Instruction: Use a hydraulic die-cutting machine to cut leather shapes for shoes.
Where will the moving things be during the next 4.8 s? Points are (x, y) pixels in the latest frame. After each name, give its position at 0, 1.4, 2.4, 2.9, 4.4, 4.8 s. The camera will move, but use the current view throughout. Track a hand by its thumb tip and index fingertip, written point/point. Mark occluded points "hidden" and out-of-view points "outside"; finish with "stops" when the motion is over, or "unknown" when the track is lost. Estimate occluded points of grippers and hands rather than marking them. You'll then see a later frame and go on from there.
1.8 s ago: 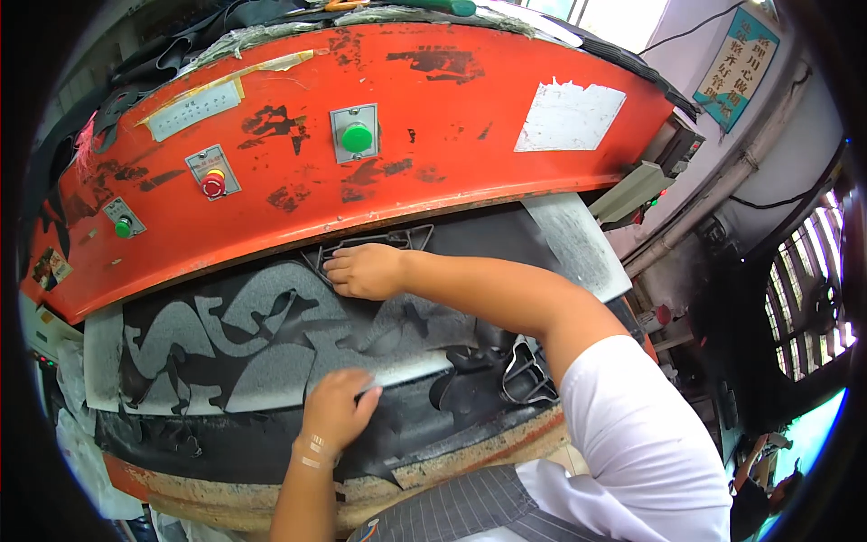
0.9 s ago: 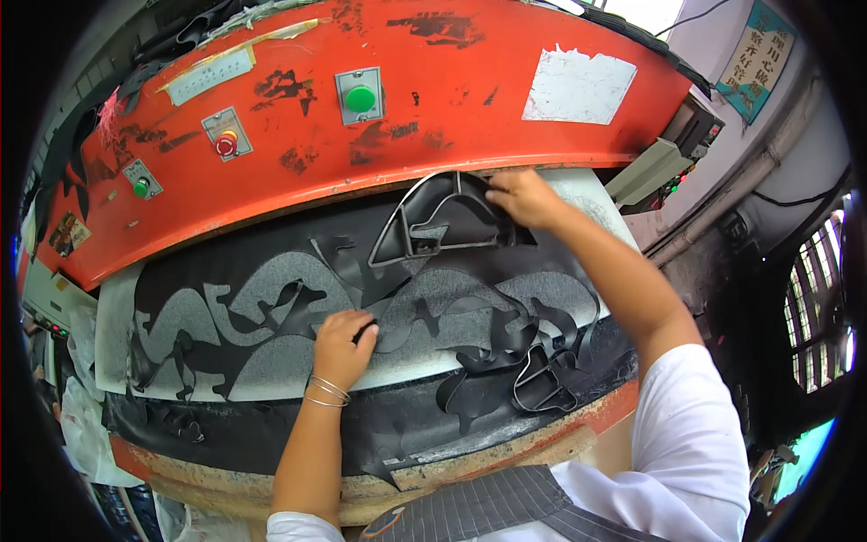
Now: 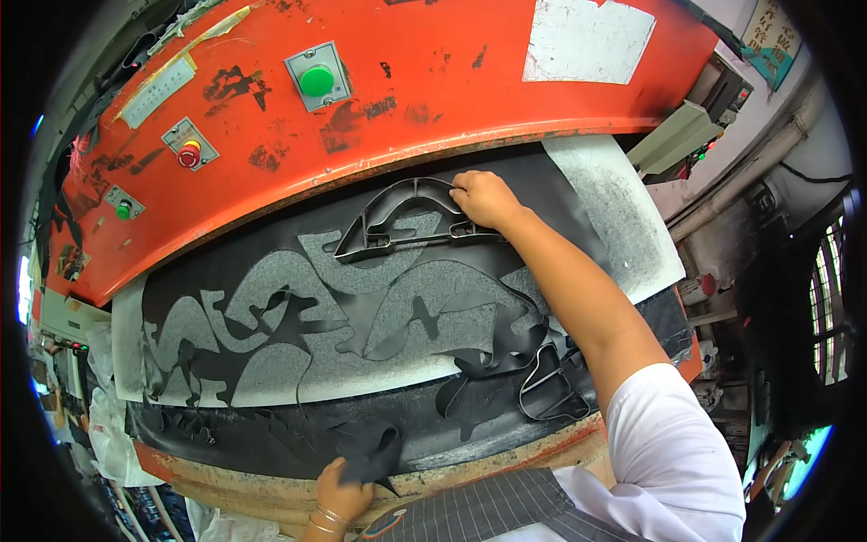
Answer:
large curved steel cutting die: (413, 220) (420, 221) hidden hidden (435, 479) (480, 435)
curved black leather cutout: (366, 451) (387, 458) stops
left hand: (365, 475)/(357, 456) (345, 267)/(339, 259) (119, 251)/(132, 261) (373, 483)/(370, 478) (332, 431)/(379, 423) (425, 430)/(466, 425)
right hand: (453, 191)/(456, 192) (478, 243)/(485, 202) (356, 176)/(386, 146) (443, 493)/(442, 462) (471, 440)/(442, 442) (511, 442)/(480, 420)

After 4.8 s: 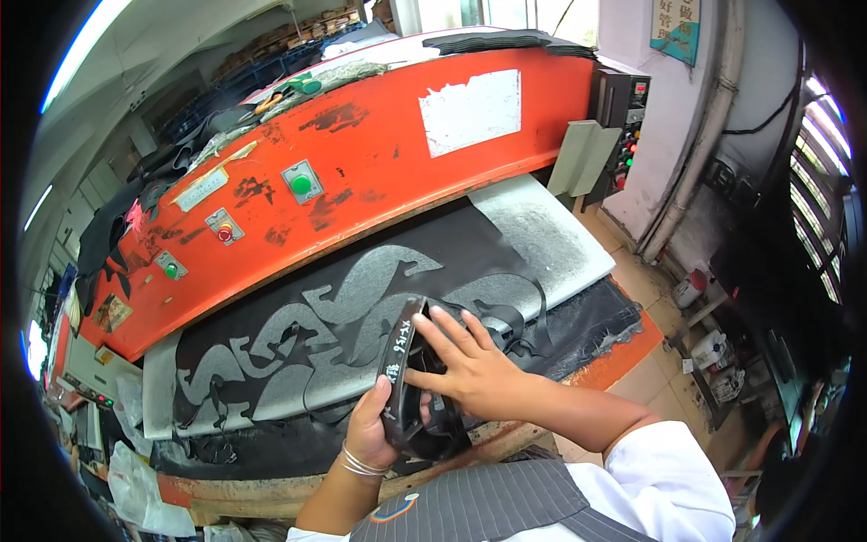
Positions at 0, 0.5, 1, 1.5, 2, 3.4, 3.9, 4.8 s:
large curved steel cutting die: (417, 382) (341, 408) (306, 438) (335, 459) (484, 280) (481, 228) (482, 225) (475, 253)
bunch of curved black leather cutouts: hidden hidden hidden (310, 449) (312, 454) (342, 449) stops
left hand: (377, 376)/(409, 378) (358, 427)/(365, 401) (314, 421)/(339, 415) (322, 464)/(327, 459) (294, 454)/(293, 444) (453, 288)/(452, 277) (454, 289)/(452, 279) (174, 334)/(152, 343)
right hand: (445, 392)/(411, 366) (383, 477)/(378, 424) (379, 487)/(355, 416) (398, 511)/(378, 477) (496, 327)/(511, 293) (512, 279)/(512, 251) (512, 280)/(512, 252) (308, 266)/(323, 238)

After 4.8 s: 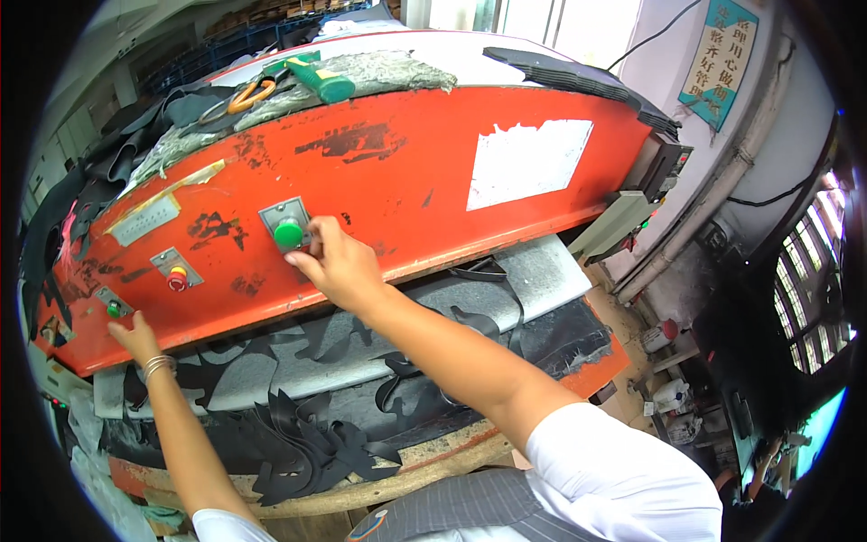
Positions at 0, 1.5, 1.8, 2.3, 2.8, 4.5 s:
large curved steel cutting die: (477, 270) (470, 252) (465, 248) (522, 318) (530, 431) (386, 481)
bunch of curved black leather cutouts: (309, 450) (309, 450) (309, 450) (309, 450) (309, 450) outside
left hand: (130, 311)/(106, 318) (453, 444)/(449, 443) (486, 439)/(484, 440) (510, 407)/(493, 381) (510, 415)/(527, 404) outside
right hand: (293, 259)/(313, 230) (457, 285)/(466, 253) (458, 286)/(461, 265) (547, 358)/(546, 334) (551, 457)/(536, 433) (434, 492)/(435, 471)

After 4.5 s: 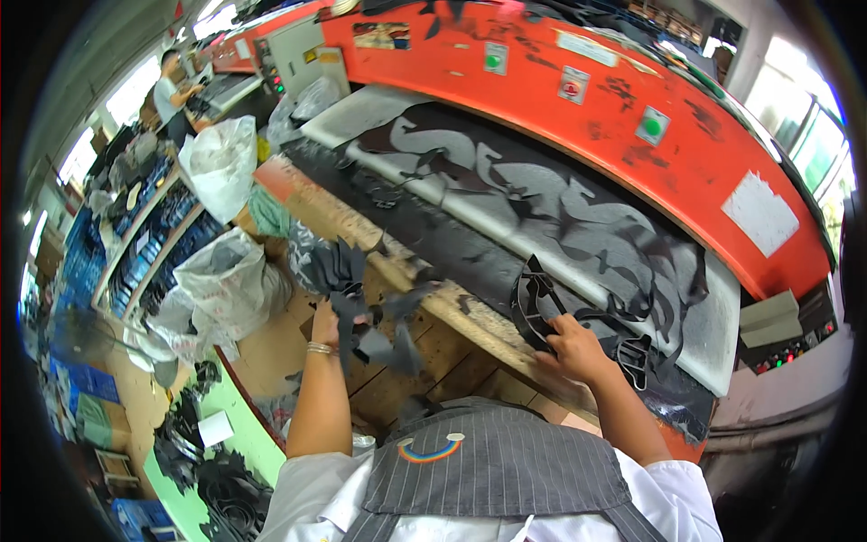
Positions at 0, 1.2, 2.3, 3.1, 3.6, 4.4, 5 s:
large curved steel cutting die: (539, 306) (540, 309) (535, 288) (530, 300) stops
small oval steel cutting die: (383, 196) (383, 196) (383, 196) (382, 204) (382, 207) (384, 183) (382, 120)
black leather sheet with cutouts: (528, 196) (528, 196) (528, 196) (528, 196) (528, 196) (493, 199) (488, 208)
left hand: (344, 301)/(351, 293) (318, 321)/(309, 305) (424, 132)/(435, 124) (382, 98)/(380, 99) (358, 131)/(358, 125) (366, 133)/(366, 128) (371, 140)/(372, 135)
right hand: (536, 360)/(551, 348) (515, 338)/(530, 305) (570, 289)/(581, 284) (366, 184)/(373, 169) (392, 199)/(410, 206) (387, 200)/(403, 191) (392, 141)/(400, 126)

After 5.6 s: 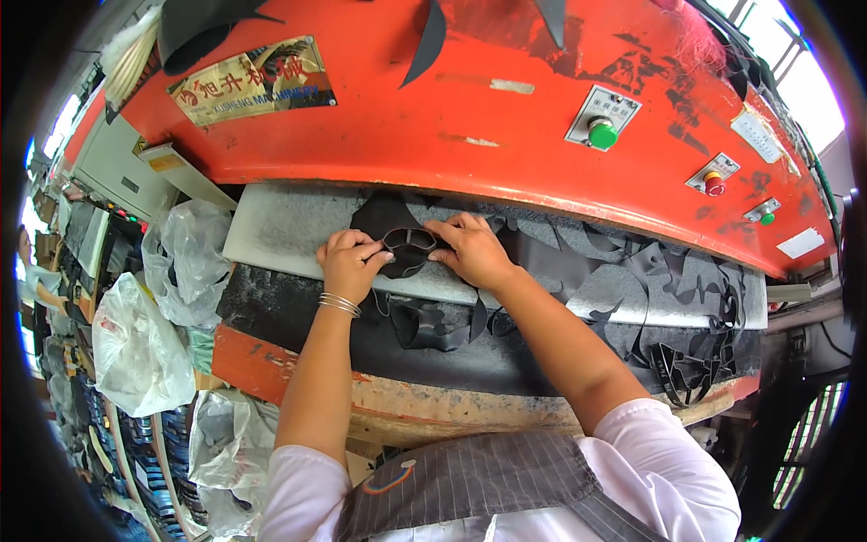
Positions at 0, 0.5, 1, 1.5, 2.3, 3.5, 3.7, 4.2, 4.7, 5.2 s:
small oval steel cutting die: (409, 243) (417, 220) (417, 220) (417, 220) (399, 223) hidden hidden (415, 232) (370, 220) (373, 227)
left hand: (387, 256)/(376, 247) (621, 201)/(608, 204) (445, 360)/(436, 365) (438, 400)/(425, 405) (394, 249)/(388, 236) (596, 251)/(577, 253) (455, 375)/(442, 376) (434, 383)/(421, 387) (380, 250)/(374, 235) (374, 241)/(366, 228)
right hand: (433, 263)/(429, 224) (779, 212)/(784, 217) (781, 244)/(780, 230) (458, 236)/(474, 197) (423, 240)/(416, 205) (774, 231)/(772, 228) (748, 219)/(759, 203) (425, 245)/(434, 211) (402, 232)/(387, 203) (415, 238)/(419, 175)

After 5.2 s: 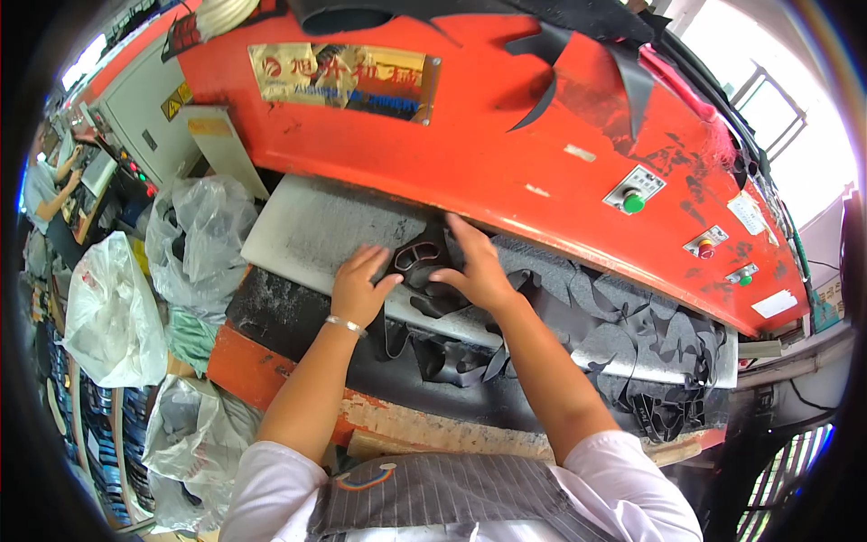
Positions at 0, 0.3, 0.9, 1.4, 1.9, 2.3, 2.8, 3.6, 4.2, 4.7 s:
small oval steel cutting die: (417, 256) (417, 256) (417, 256) (417, 256) (406, 247) (377, 312) (552, 281) (530, 269) hidden hidden
small black leather cutouts: hidden hidden hidden hidden hidden hidden (490, 312) (402, 290) (604, 271) (520, 382)
left hand: (394, 273)/(387, 257) (548, 290)/(544, 280) (517, 375)/(491, 375) (429, 427)/(419, 426) (365, 291)/(351, 283) (371, 327)/(371, 292) (500, 322)/(497, 306) (411, 279)/(402, 276) (626, 282)/(616, 285) (540, 387)/(526, 383)
right hand: (435, 277)/(453, 218) (710, 276)/(722, 278) (763, 336)/(765, 325) (454, 300)/(466, 263) (406, 262)/(408, 232) (376, 335)/(385, 309) (538, 293)/(556, 278) (519, 295)/(534, 261) (725, 295)/(732, 293) (748, 332)/(752, 328)

